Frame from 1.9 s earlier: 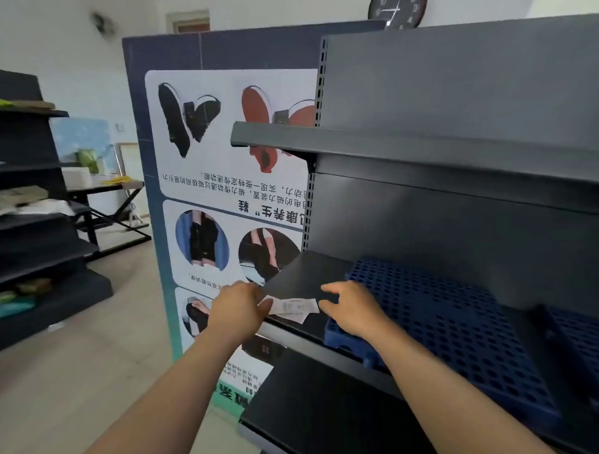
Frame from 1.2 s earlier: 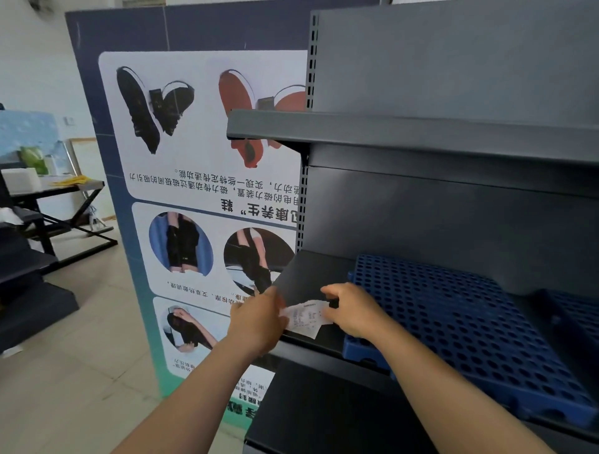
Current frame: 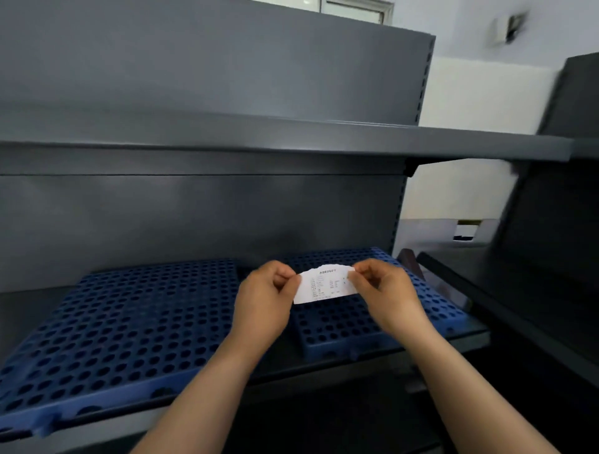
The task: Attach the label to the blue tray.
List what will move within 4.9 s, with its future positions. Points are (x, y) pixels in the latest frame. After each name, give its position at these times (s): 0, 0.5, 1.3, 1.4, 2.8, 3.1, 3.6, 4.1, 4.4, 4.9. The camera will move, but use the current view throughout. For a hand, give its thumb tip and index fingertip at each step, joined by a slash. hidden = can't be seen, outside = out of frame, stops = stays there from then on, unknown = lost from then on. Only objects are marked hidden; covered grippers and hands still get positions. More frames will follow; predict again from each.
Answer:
white paper label: (325, 284) (385, 310) (389, 315) stops
white paper label: outside outside outside outside outside outside outside outside outside (35, 372)
left hand: (298, 275)/(299, 281) (365, 298)/(364, 302) (367, 303)/(361, 299) (362, 298)/(355, 294) outside outside outside outside outside (99, 340)/(93, 345)
right hand: (349, 269)/(347, 277) (405, 298)/(401, 294) (407, 301)/(400, 290) (402, 296)/(397, 284) outside outside outside outside (63, 324)/(56, 326) (160, 336)/(154, 331)

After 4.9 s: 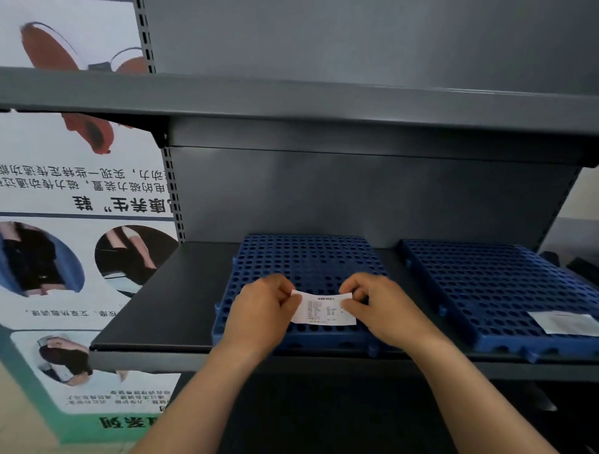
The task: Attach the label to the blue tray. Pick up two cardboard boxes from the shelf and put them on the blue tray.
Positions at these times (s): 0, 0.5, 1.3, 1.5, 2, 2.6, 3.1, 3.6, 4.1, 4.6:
white paper label: (323, 309) (349, 330) (334, 330) (334, 330) (334, 330) hidden hidden hidden hidden hidden
left hand: (298, 291)/(296, 295) (304, 308)/(302, 304) (352, 283)/(345, 263) (391, 288)/(386, 269) (574, 427)/(569, 396) unknown
right hand: (343, 298)/(337, 293) (350, 311)/(343, 303) (399, 295)/(397, 269) (434, 309)/(436, 283) outside unknown

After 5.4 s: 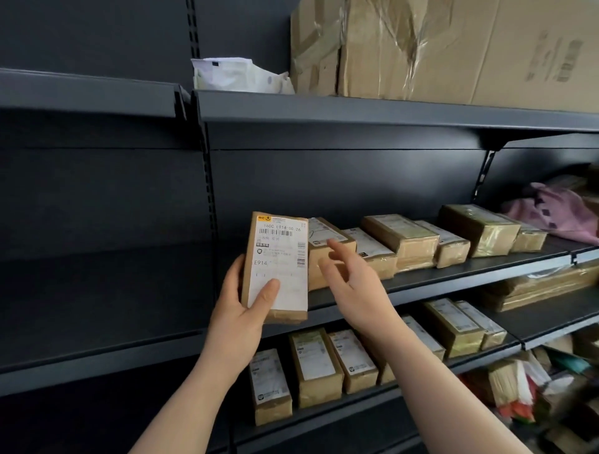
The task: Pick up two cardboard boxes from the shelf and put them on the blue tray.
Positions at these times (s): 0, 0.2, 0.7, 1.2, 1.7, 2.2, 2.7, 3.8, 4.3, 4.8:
small cardboard box with shipping label: (278, 267) (284, 265) (297, 263) (323, 273) (330, 293) (278, 321) outside hidden hidden hidden
small cardboard box with shipping label: (371, 251) (365, 251) (362, 252) (376, 274) (388, 270) (339, 272) (89, 412) hidden hidden hidden
left hand: (278, 282)/(251, 249) (288, 278)/(258, 249) (307, 273)/(275, 250) (342, 289)/(300, 263) (350, 308)/(306, 284) (295, 343)/(247, 317) unknown
right hand: (321, 256)/(328, 231) (365, 255)/(378, 232) (366, 263)/(386, 248) (395, 270)/(410, 261) (414, 285)/(429, 251) (367, 299)/(380, 255) outside/(131, 358) unknown

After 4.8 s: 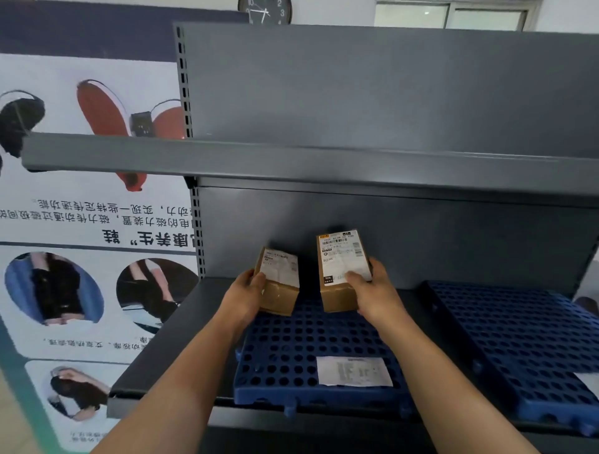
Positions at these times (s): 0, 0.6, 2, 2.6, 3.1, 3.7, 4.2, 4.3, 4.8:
small cardboard box with shipping label: (278, 281) (282, 277) (291, 277) (291, 277) hidden hidden hidden hidden hidden
small cardboard box with shipping label: (343, 270) (334, 272) (326, 279) (326, 279) hidden hidden hidden hidden hidden
left hand: (261, 271)/(261, 269) (270, 265)/(271, 264) (301, 259)/(294, 246) outside/(593, 358) unknown
right hand: (348, 271)/(359, 255) (339, 267)/(349, 259) (356, 272)/(361, 261) outside unknown

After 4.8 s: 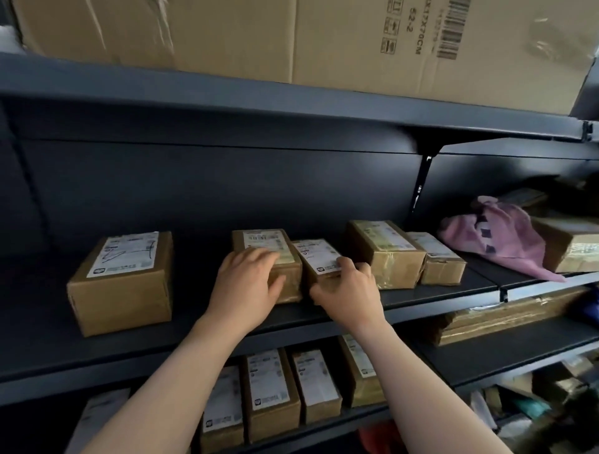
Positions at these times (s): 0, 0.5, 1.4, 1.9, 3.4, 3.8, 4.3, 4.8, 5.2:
small cardboard box with shipping label: (320, 262) (357, 236) (373, 226) (373, 225) (187, 246) outside hidden hidden hidden
small cardboard box with shipping label: (437, 259) (437, 259) (430, 250) (444, 234) (263, 225) outside hidden hidden hidden
left hand: (285, 271)/(280, 248) (363, 237)/(323, 215) (359, 225)/(348, 205) (358, 224)/(346, 204) (183, 256)/(176, 215) outside unknown
right hand: (312, 284)/(338, 257) (361, 273)/(385, 231) (432, 251)/(433, 247) (439, 244)/(455, 233) (259, 231)/(279, 203) outside unknown

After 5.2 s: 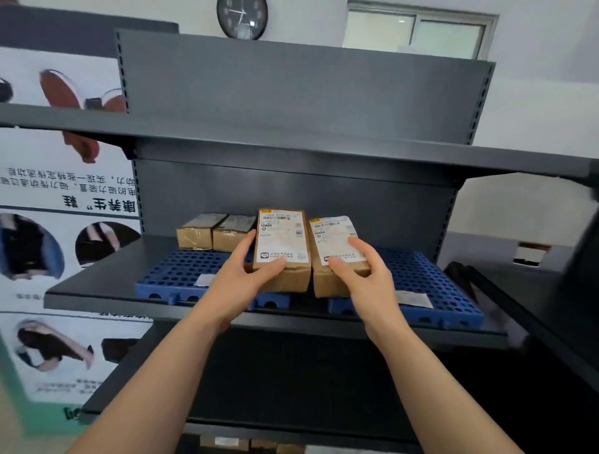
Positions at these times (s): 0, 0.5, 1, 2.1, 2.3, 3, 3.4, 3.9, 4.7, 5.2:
small cardboard box with shipping label: (282, 248) (265, 224) (265, 226) (254, 233) (254, 233) (254, 233) (254, 233) (251, 227) (244, 224) (246, 225)
small cardboard box with shipping label: (338, 254) (306, 229) (299, 229) (258, 203) (231, 200) (200, 207) stops
left hand: (283, 256)/(257, 223) (270, 238)/(260, 208) (268, 238)/(259, 216) (189, 213)/(185, 214) (186, 212)/(187, 217) (179, 195)/(196, 213) (189, 192)/(188, 201) (189, 197)/(195, 203) (188, 196)/(185, 200) (194, 197)/(191, 203)
right hand: (335, 255)/(349, 234) (300, 228)/(315, 217) (293, 223)/(308, 217) (256, 207)/(268, 190) (225, 201)/(241, 186) (190, 202)/(212, 193) (249, 225)/(272, 207) (247, 241)/(267, 222) (246, 233)/(263, 212) (246, 237)/(270, 218)

